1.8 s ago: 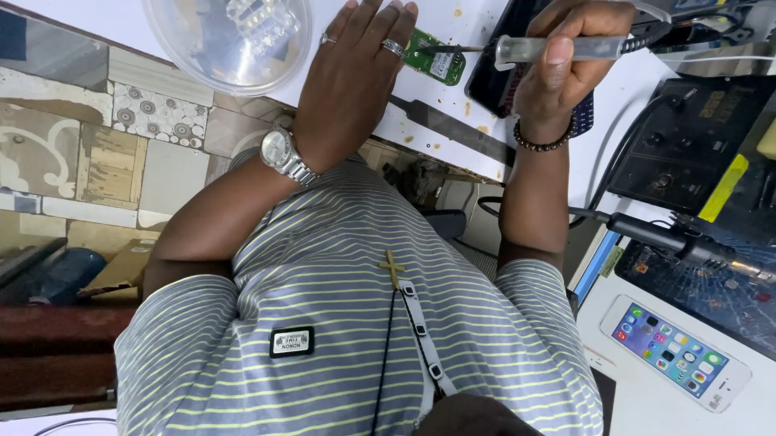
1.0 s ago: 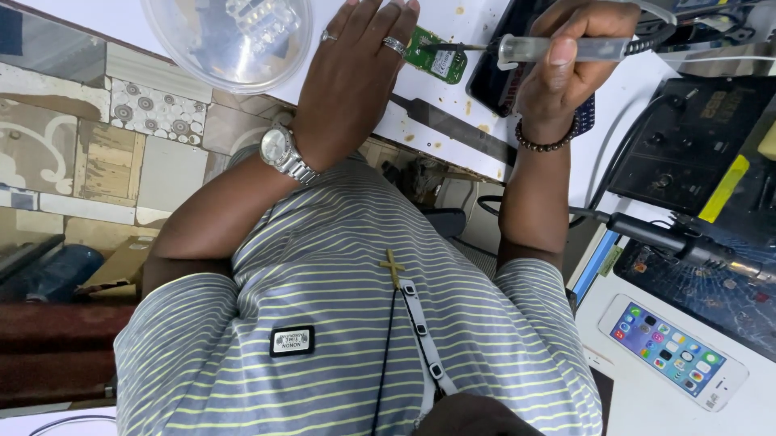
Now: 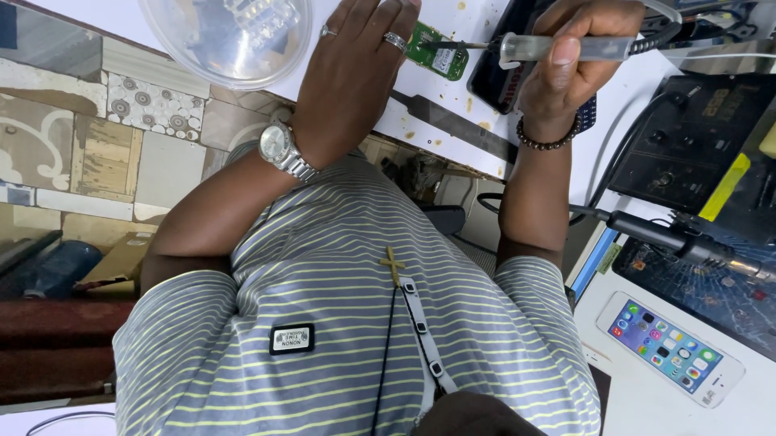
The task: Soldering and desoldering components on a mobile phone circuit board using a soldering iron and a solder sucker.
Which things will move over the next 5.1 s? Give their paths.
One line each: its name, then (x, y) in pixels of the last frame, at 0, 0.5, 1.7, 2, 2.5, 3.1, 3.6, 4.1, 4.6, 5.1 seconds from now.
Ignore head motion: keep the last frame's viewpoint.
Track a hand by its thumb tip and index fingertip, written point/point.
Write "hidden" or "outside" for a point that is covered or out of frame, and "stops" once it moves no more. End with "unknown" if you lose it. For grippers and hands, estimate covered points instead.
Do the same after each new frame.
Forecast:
green phone circuit board: (435, 52) (435, 47) (436, 46) (436, 46) (436, 46) (434, 26) outside outside (372, 2) (373, 6)
soldering iron with translucent handle: (530, 47) (532, 44) (533, 42) (533, 42) (534, 42) (574, 38) (609, 22) (632, 45) (523, 96) (496, 88)
left hand: (391, 45)/(415, 2) (391, 44)/outside (395, 42)/outside (394, 43)/outside (395, 42)/outside (398, 56)/outside (376, 23)/outside (390, 20)/(358, 5) (386, 29)/outside (392, 33)/outside
right hand: (570, 46)/(569, 31) (566, 38)/(563, 28) (565, 35)/(561, 28) (564, 34)/(555, 34) (567, 35)/(563, 30) (627, 25)/(620, 25) (653, 50)/(709, 31) (690, 54)/(679, 48) (552, 133)/(559, 112) (514, 113)/(529, 99)

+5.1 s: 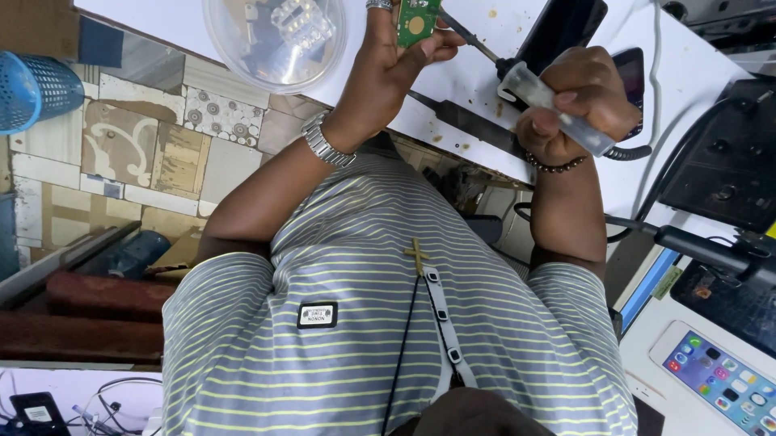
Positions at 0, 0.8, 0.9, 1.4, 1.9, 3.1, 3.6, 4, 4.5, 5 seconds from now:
left hand: (433, 41)/outside (432, 45)/(431, 9) (433, 46)/(430, 11) (433, 46)/(434, 9) (435, 46)/(434, 6) (436, 48)/(434, 2) (436, 48)/(435, 2) (435, 45)/outside (435, 46)/outside (437, 46)/outside

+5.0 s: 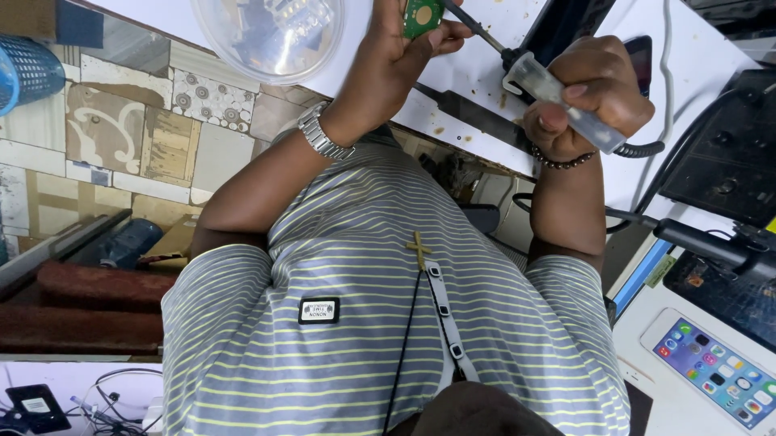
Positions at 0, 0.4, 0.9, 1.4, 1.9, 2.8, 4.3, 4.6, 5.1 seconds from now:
green phone circuit board: (423, 13) (423, 15) (424, 16) (424, 17) (425, 18) outside outside outside outside
soldering iron with translucent handle: (537, 80) (539, 81) (537, 82) (538, 81) (538, 81) (539, 83) (584, 79) outside outside
left hand: (440, 31)/outside (439, 31)/outside (439, 32)/outside (439, 33)/outside (440, 35)/outside (450, 36)/outside (466, 43)/outside outside outside
right hand: (556, 115)/(573, 90) (562, 116)/(577, 93) (557, 115)/(572, 93) (562, 116)/(575, 93) (560, 119)/(574, 95) (554, 112)/(569, 96) (615, 105)/(618, 92) outside outside

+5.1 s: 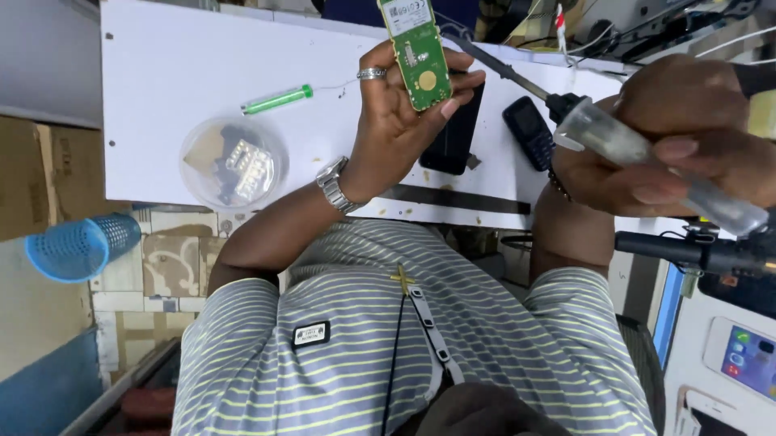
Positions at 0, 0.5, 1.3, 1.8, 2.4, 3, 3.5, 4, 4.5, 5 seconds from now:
green phone circuit board: (416, 44) (420, 37) (397, 7) (397, 5) (397, 5) (400, 7) (402, 8) stops
soldering iron with translucent handle: (606, 137) (622, 159) (556, 11) (526, 28) (515, 30) (513, 35) (517, 33) (516, 36) (522, 33) (527, 34)
left hand: (454, 104)/(423, 52) (463, 114)/(427, 59) (416, 16)/(398, 22) (418, 15)/(394, 23) (418, 13)/(395, 20) (421, 15)/(393, 19) (426, 14)/(394, 18) (426, 14)/(390, 22) (425, 13)/(399, 23) (424, 16)/(404, 13)
right hand: (660, 186)/(660, 133) (698, 207)/(678, 168) (611, 26)/outside (571, 38)/(566, 19) (561, 46)/(562, 30) (558, 52)/(563, 34) (560, 51)/(570, 31) (560, 54)/(568, 32) (566, 53)/(572, 34) (569, 52)/(572, 34)

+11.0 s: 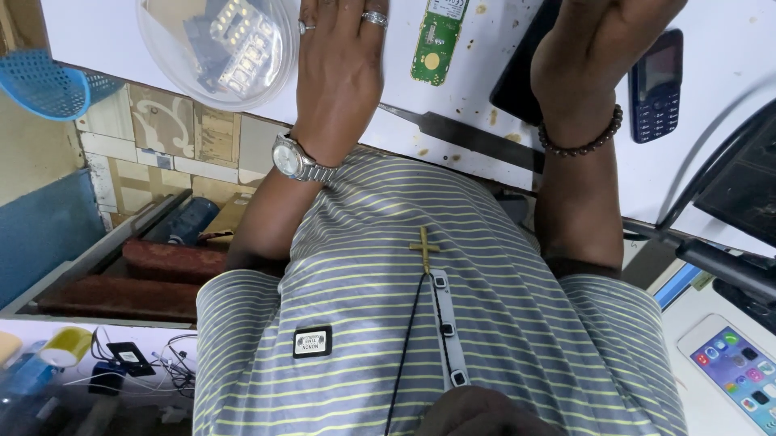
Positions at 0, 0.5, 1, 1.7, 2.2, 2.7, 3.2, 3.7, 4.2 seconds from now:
green phone circuit board: (440, 34) (440, 34) (440, 34) (440, 52) stops
soldering iron with translucent handle: hidden hidden (624, 32) (638, 51) (567, 91) (551, 85) (547, 87) stops
left hand: (360, 35)/(381, 6) (360, 29)/(381, 11) (353, 47)/(368, 41) (420, 56)/(434, 13) (434, 62)/(416, 20) (418, 54)/(418, 29) (417, 52)/(410, 45) (416, 53)/(419, 28) (421, 55)/(415, 35)

